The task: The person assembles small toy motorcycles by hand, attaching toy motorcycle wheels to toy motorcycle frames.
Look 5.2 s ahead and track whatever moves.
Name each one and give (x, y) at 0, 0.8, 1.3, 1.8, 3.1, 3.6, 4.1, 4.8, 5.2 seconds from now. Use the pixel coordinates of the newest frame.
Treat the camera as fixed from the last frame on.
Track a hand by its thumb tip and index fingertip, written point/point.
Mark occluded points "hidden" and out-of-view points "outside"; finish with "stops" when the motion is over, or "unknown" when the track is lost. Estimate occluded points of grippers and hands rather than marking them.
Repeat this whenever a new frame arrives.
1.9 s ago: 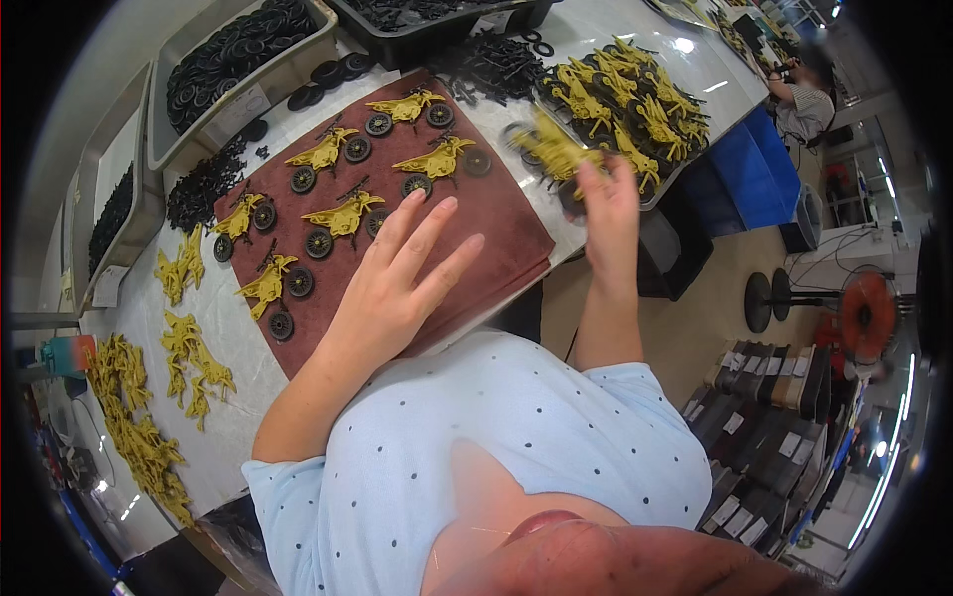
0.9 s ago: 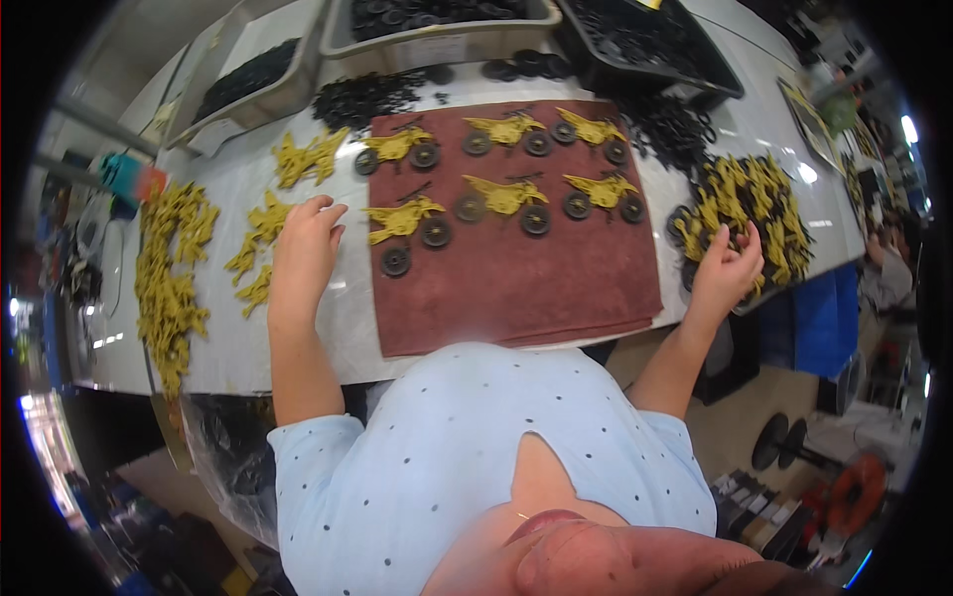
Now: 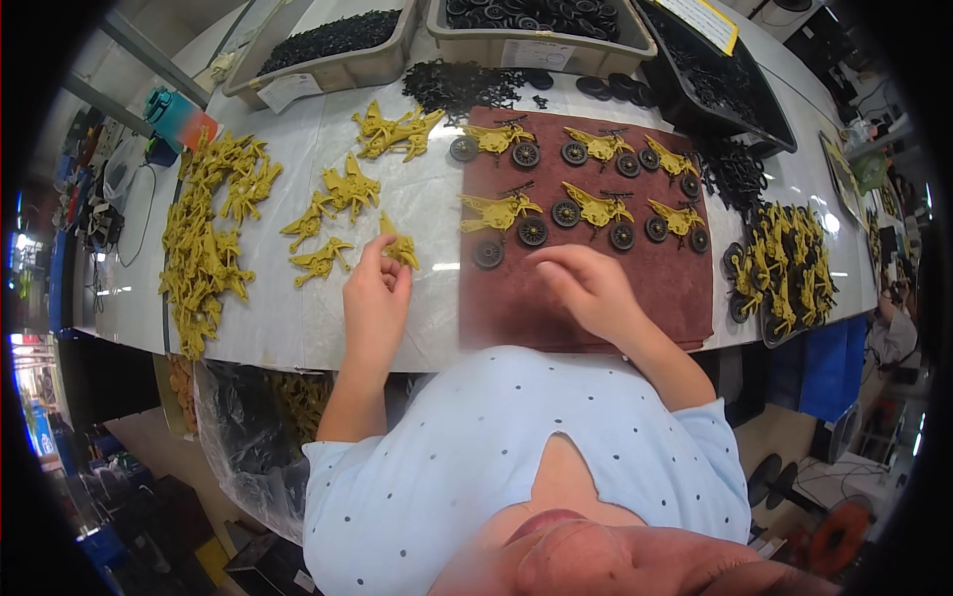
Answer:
yellow motorcycle frame half: (398, 246) (497, 203) (472, 155) (422, 133) (505, 212) stops
left hand: (413, 277)/(396, 245) (469, 223)/(483, 183) (439, 191)/(444, 154) (412, 166)/(399, 130) (478, 231)/(489, 200) (478, 229)/(490, 202) (486, 235)/(493, 200) (491, 236)/(496, 214) (490, 234)/(496, 211)
right hand: (545, 268)/(534, 256) (520, 197)/(524, 180) (520, 199)/(528, 170) (494, 276)/(478, 241) (525, 203)/(532, 179) (512, 220)/(525, 195) (515, 226)/(517, 193) (517, 231)/(510, 215) (516, 236)/(524, 188)

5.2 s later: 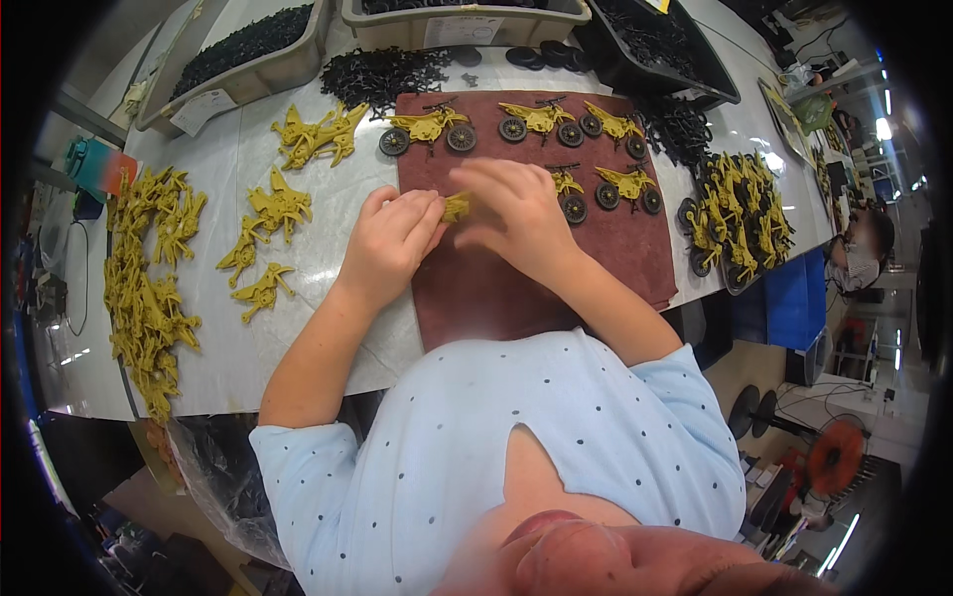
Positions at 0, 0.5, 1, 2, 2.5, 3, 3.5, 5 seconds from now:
yellow toy motorcycle with black wheels: (454, 209) (478, 213) (472, 232) (510, 256) (512, 259) (487, 280) stops
left hand: (440, 227)/(443, 202) (473, 246)/(461, 186) (456, 252)/(448, 221) (472, 272)/(478, 243) (476, 274)/(488, 249) (293, 222)/(303, 198) (279, 204)/(283, 175) (277, 169)/(270, 173)
right hand: (468, 225)/(471, 174) (495, 222)/(494, 182) (495, 234)/(480, 207) (493, 262)/(498, 232) (500, 267)/(492, 239) (546, 275)/(498, 256) (540, 269)/(510, 258) (550, 262)/(529, 258)

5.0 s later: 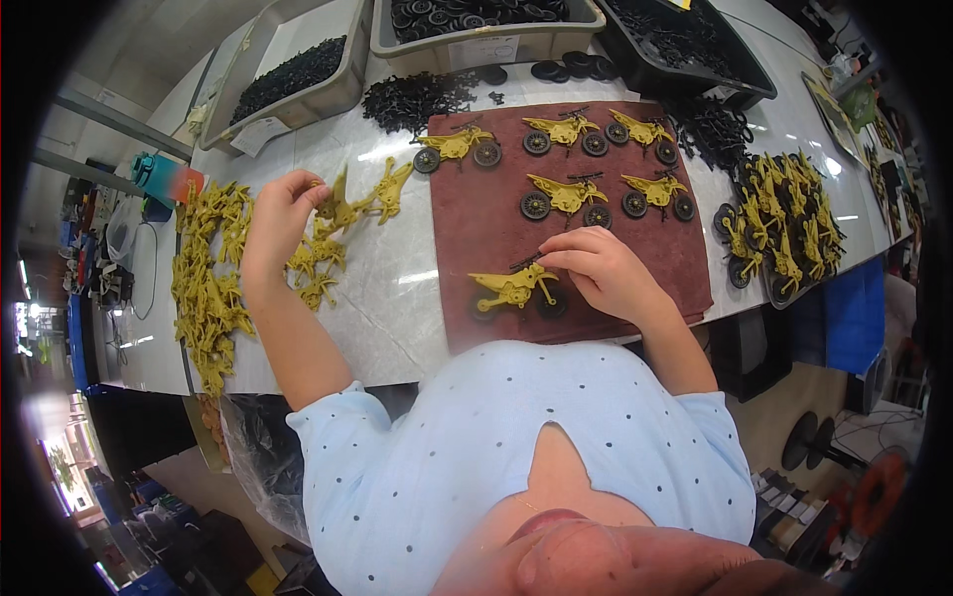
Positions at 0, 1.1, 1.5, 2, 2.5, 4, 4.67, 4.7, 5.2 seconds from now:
yellow toy motorcycle with black wheels: (567, 194) (567, 194) (569, 197) (564, 197) (567, 199) (561, 240) (561, 229) (561, 228) (538, 214)
yellow motorcycle frame half: (338, 207) (574, 191) (568, 194) (564, 195) (568, 197) hidden hidden hidden hidden
left hand: (323, 188)/(318, 191) (552, 205)/(566, 176) (548, 208)/(560, 182) (542, 209)/(552, 189) (548, 211)/(564, 184) (537, 253)/(546, 230) (546, 245)/(555, 212) (547, 245)/(556, 212) (525, 241)/(538, 190)
right hand: (570, 270)/(547, 266) (593, 190)/(597, 178) (579, 199)/(594, 184) (574, 222)/(573, 190) (579, 219)/(574, 193) (564, 256)/(574, 229) (578, 246)/(576, 214) (579, 245)/(576, 213) (571, 224)/(560, 210)

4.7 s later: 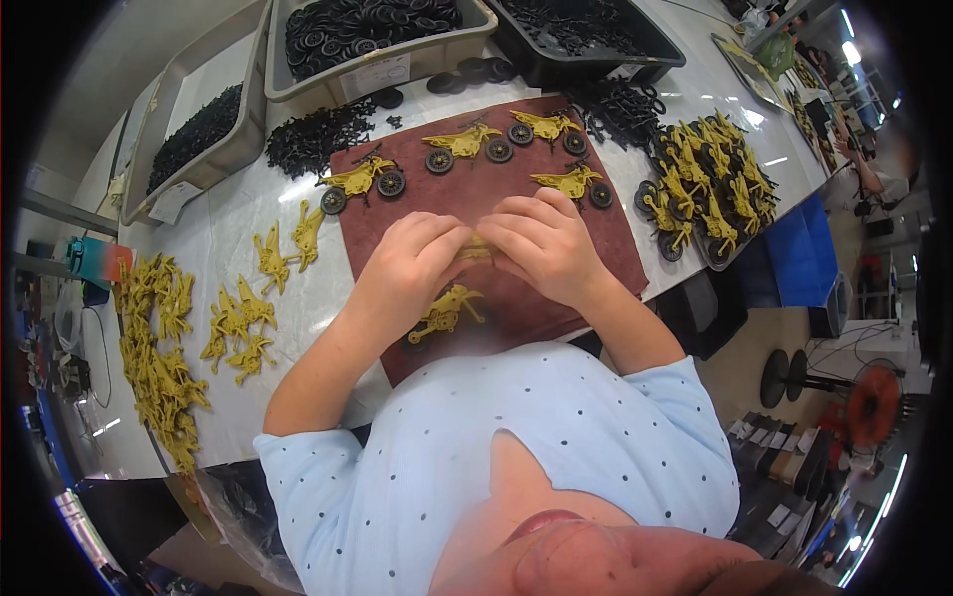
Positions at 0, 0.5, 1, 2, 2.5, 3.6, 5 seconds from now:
yellow toy motorcycle with black wheels: (474, 246) (451, 234) (454, 234) (459, 233) (461, 236) (446, 232) (451, 246)
left hand: (463, 265)/(464, 232) (443, 263)/(446, 210) (441, 266)/(448, 226) (437, 251)/(442, 219) (437, 257)/(446, 230) (439, 244)/(440, 222) (436, 257)/(437, 233)
right hand: (496, 258)/(485, 228) (485, 238)/(471, 225) (500, 277)/(490, 215) (485, 249)/(484, 215) (475, 253)/(478, 217) (459, 235)/(458, 223) (476, 258)/(475, 231)

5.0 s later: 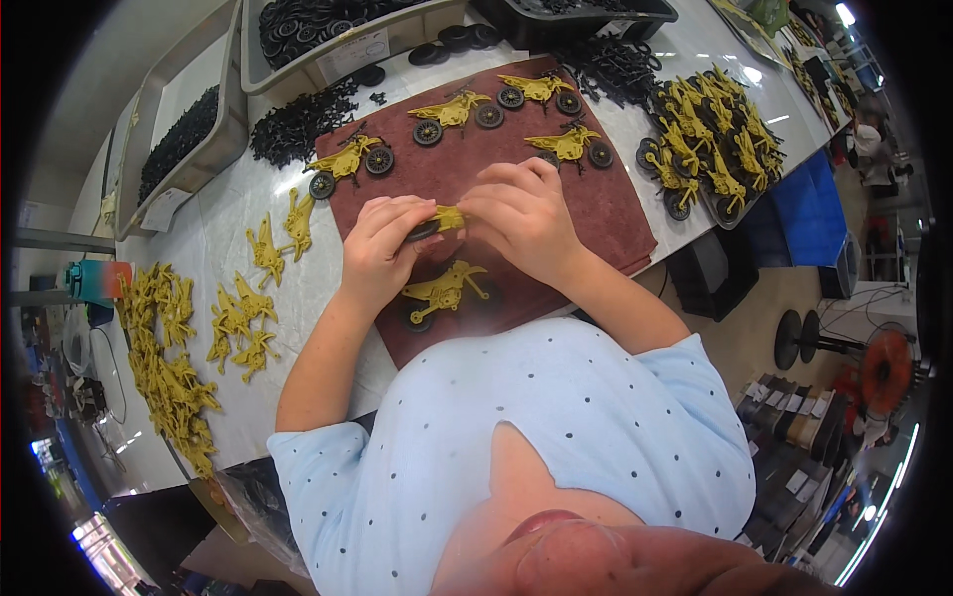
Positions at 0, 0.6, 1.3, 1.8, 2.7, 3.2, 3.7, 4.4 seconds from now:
yellow toy motorcycle with black wheels: (444, 221) (465, 203) (475, 225) (497, 235) (519, 246) stops
yellow motorcycle frame half: (298, 223) (298, 223) (298, 223) (298, 223) (302, 210) (445, 159) (578, 138) (566, 142)
left hand: (431, 234)/(429, 209) (448, 245)/(422, 174) (443, 215)/(451, 206) (475, 271)/(486, 227) (307, 224)/(279, 194) (432, 162)/(421, 142) (551, 158)/(560, 127) (550, 166)/(547, 144)
right hand: (473, 231)/(469, 203) (484, 212)/(477, 181) (497, 200)/(480, 209) (501, 203)/(484, 228) (548, 241)/(563, 240) (562, 174)/(552, 157) (571, 130)/(576, 114) (558, 144)/(571, 125)

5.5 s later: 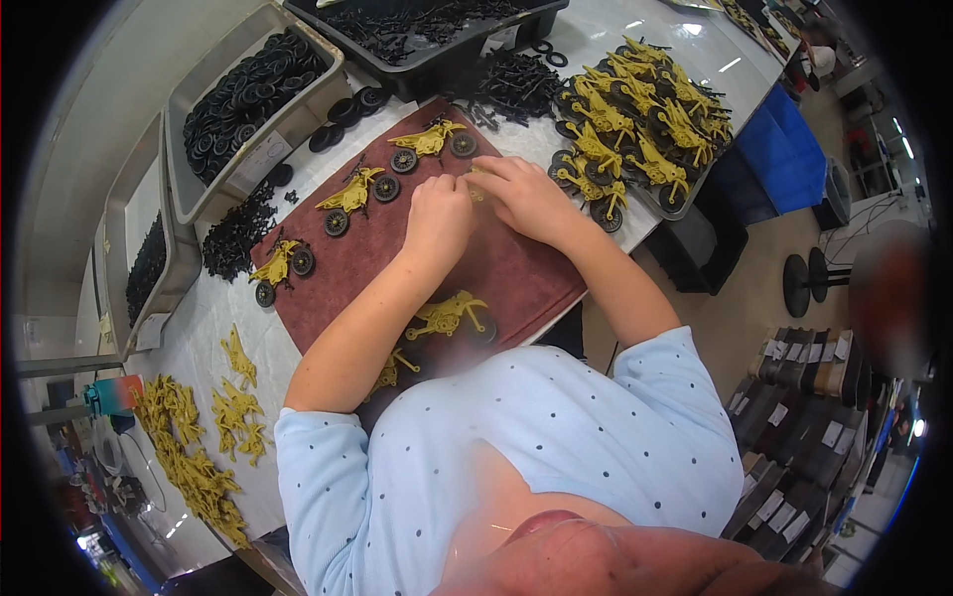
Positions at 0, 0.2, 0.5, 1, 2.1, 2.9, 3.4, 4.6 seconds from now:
yellow toy motorcycle with black wheels: (474, 189) (472, 191) (462, 210) (459, 208) (433, 256) (451, 258) (443, 258) (479, 247)
left hand: (467, 206)/(463, 186) (463, 216)/(461, 186) (448, 232)/(454, 201) (429, 244)/(435, 213) (412, 272)/(403, 248) (433, 302)/(437, 257) (423, 303)/(428, 266) (251, 344)/(229, 337)
right hand: (494, 199)/(473, 180) (487, 196)/(472, 180) (480, 212)/(468, 201) (473, 224)/(462, 181) (458, 254)/(440, 238) (460, 251)/(444, 259) (463, 258)/(445, 246) (469, 243)/(454, 219)

